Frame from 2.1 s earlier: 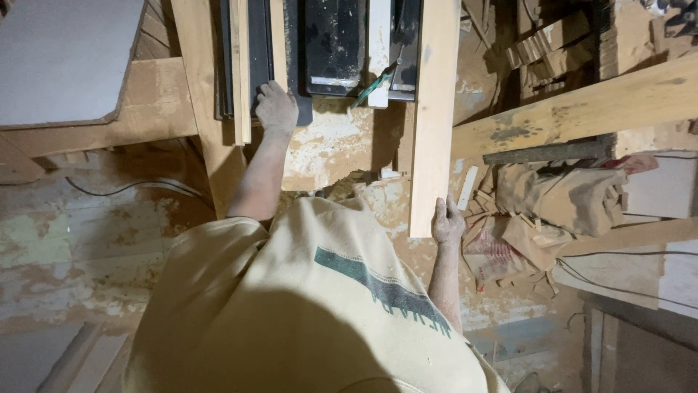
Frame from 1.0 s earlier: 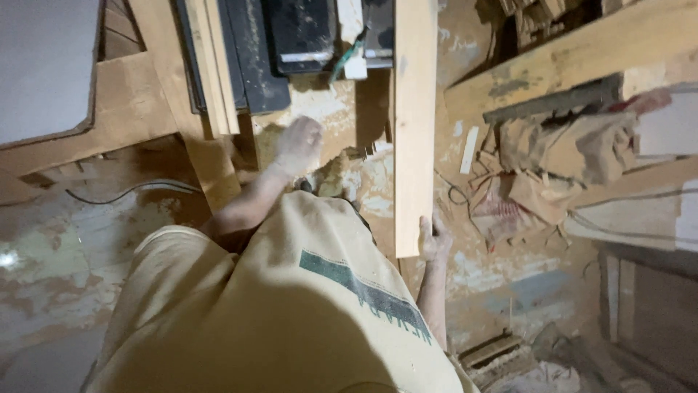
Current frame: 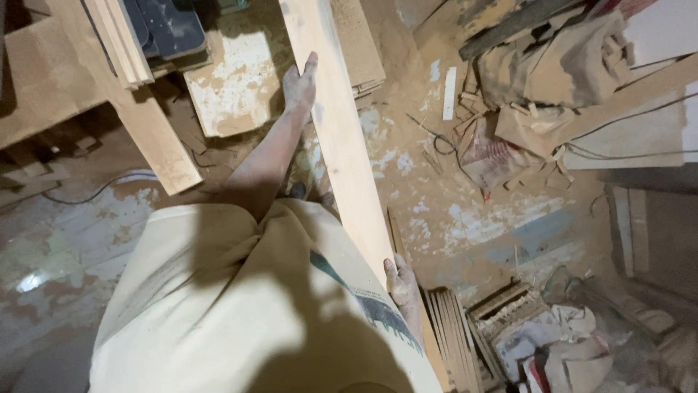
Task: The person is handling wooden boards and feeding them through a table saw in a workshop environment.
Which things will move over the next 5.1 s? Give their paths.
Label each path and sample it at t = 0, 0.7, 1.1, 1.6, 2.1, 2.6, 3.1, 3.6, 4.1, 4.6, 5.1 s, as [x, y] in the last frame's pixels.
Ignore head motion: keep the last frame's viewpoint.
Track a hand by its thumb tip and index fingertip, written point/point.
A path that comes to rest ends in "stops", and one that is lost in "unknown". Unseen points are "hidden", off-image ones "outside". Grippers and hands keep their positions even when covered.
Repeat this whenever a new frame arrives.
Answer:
wide pale wooden board: [340, 136] [332, 110] [328, 95] [323, 78] [323, 79] [322, 71] [317, 65] [315, 52] [311, 41] [308, 31] [308, 34]
left hand: [313, 57]/[312, 68] [301, 24]/[302, 44] [293, 1]/[297, 22] [297, 18]/[297, 44] [295, 12]/[290, 35] outside/[280, 14] outside/[282, 27] [296, 8]/[298, 36] outside/[293, 19] outside/[284, 17] [291, 7]/[294, 31]
right hand: [388, 262]/[383, 261] [378, 235]/[378, 229] [372, 214]/[373, 211] [363, 193]/[366, 206] [363, 183]/[366, 194] [360, 167]/[360, 176] [356, 153]/[358, 164] [352, 140]/[353, 145] [347, 125]/[349, 137] [341, 109]/[344, 122] [336, 94]/[339, 100]

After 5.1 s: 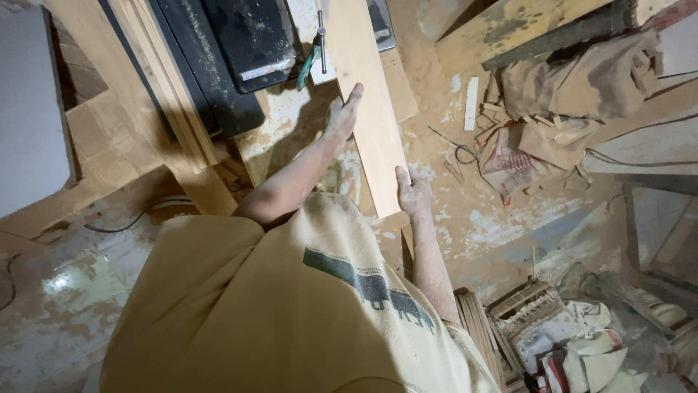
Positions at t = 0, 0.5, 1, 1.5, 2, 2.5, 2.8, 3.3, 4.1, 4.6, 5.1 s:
wide pale wooden board: [369, 107] [364, 98] [357, 80] [350, 65] [346, 28] [345, 21] [347, 15] [345, 24] [342, 11] [343, 13] [342, 4]
left hand: [356, 87]/[351, 99] [360, 87]/[345, 101] [373, 111]/[356, 126] [364, 94]/[357, 112] [352, 87]/[345, 103] [372, 93]/[369, 109] [382, 106]/[372, 120] [374, 101]/[372, 114] [366, 80]/[354, 95] [360, 75]/[349, 87] [357, 66]/[349, 82]
right hand: [398, 165]/[397, 164] [394, 152]/[394, 154] [388, 140]/[389, 141] [386, 127]/[385, 129] [385, 115]/[383, 119] [380, 103]/[377, 113] [379, 90]/[375, 99] [374, 78]/[372, 88] [366, 52]/[366, 71] [372, 72]/[382, 59] [373, 84]/[379, 58]

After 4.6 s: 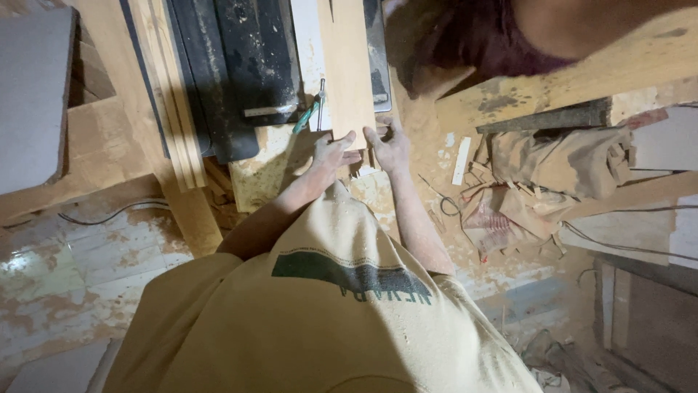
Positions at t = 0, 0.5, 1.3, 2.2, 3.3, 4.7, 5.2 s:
wide pale wooden board: [348, 74] [349, 67] [347, 66] [347, 51] [348, 47] [345, 12] outside
narrow wooden strip: hidden hidden hidden hidden hidden [323, 15] outside
left hand: [354, 131]/[343, 138] [353, 123]/[344, 133] [351, 141]/[339, 137] [257, 96]/[250, 92] [280, 85]/[263, 72] [276, 84]/[256, 65] [271, 85]/[252, 64]
right hand: [367, 129]/[378, 119] [366, 141]/[374, 120] [362, 124]/[372, 106] [361, 105]/[371, 86] [360, 72]/[370, 57] [349, 22]/[361, 1] [351, 6]/outside

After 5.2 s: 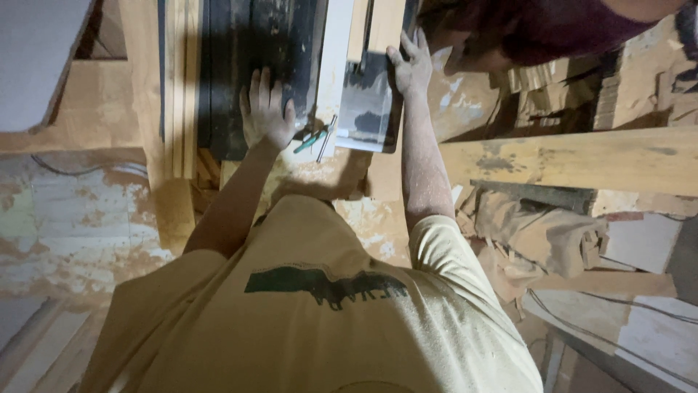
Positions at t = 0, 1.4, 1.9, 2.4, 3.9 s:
wide pale wooden board: [387, 27] [427, 39] [422, 75] [412, 93] [397, 139]
narrow wooden strip: [358, 31] hidden hidden hidden [222, 105]
right hand: [388, 47]/[402, 27] [436, 127]/[444, 109] [424, 173]/[436, 158] [405, 207]/[416, 194] [389, 230]/[400, 218]

